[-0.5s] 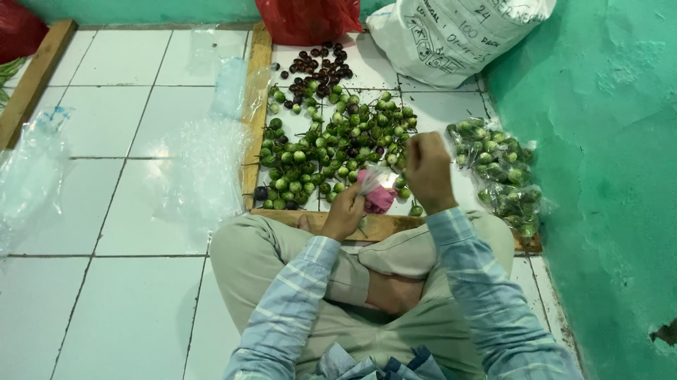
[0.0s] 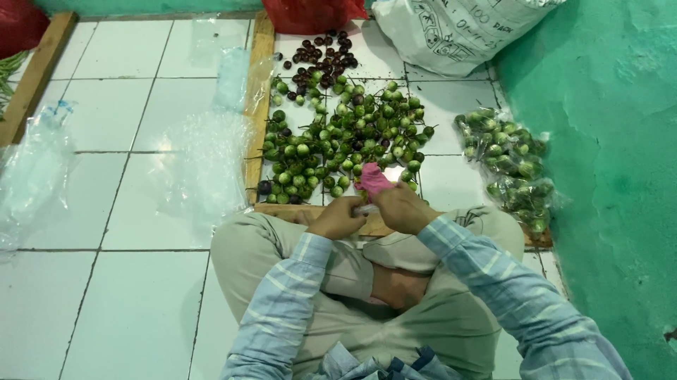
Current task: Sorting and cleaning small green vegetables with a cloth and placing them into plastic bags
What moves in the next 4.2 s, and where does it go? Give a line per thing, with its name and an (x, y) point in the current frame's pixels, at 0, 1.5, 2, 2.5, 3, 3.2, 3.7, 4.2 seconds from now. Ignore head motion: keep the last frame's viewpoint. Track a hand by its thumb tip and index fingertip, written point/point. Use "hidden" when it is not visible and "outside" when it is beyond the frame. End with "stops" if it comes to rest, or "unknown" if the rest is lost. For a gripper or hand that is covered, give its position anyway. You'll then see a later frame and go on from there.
small clear plastic bag of green vegetables: (366, 210) (364, 189) (374, 170) (375, 169) (369, 180) (364, 187) (367, 181) (430, 151)
left hand: (365, 219)/(363, 217) (364, 187)/(371, 184) (370, 169)/(372, 161) (376, 164)/(375, 161) (368, 170)/(366, 172) (364, 175)/(363, 180) (355, 174)/(356, 178) (423, 156)/(414, 148)
right hand: (383, 204)/(375, 203) (365, 184)/(361, 173) (377, 169)/(382, 140) (381, 164)/(381, 158) (377, 168)/(377, 171) (372, 175)/(371, 178) (364, 188)/(370, 165) (432, 150)/(436, 143)

